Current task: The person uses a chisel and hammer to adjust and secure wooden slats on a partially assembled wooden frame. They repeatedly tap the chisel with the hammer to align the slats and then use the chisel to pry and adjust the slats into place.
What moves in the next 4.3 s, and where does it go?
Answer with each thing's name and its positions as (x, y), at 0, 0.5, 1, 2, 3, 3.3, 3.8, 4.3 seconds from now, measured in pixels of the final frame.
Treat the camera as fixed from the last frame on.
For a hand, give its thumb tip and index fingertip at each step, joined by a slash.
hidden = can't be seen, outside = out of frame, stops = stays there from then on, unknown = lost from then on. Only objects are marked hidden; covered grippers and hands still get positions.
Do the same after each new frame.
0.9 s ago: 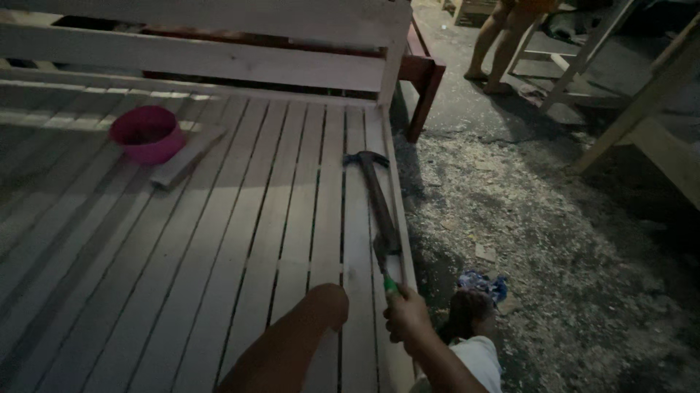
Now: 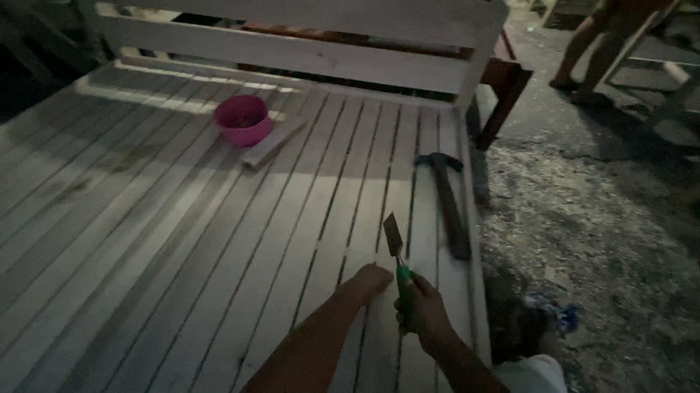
green-handled chisel: (401, 270) (371, 278) (347, 281) (278, 284) (264, 274) (271, 282) (267, 284) (265, 289)
left hand: (403, 275)/(393, 284) (382, 265)/(380, 274) (367, 275)/(359, 285) (281, 284)/(279, 300) (266, 274)/(262, 284) (274, 282)/(272, 291) (263, 286)/(265, 295) (262, 286)/(263, 295)
right hand: (407, 281)/(406, 276) (379, 294)/(379, 282) (352, 295)/(350, 290) (346, 314)/(343, 321) (356, 305)/(349, 310) (361, 308)/(356, 313) (361, 303)/(354, 310) (364, 309)/(360, 310)

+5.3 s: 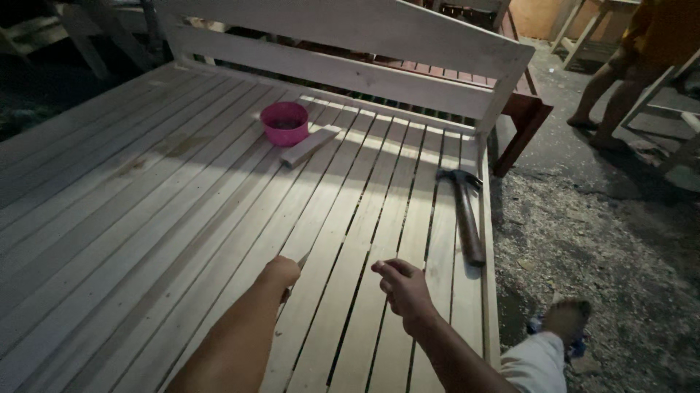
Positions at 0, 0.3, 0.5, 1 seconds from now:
right hand: (379, 265)/(375, 270) (391, 257)/(383, 252) (406, 252)/(397, 249) (365, 235)/(344, 235)

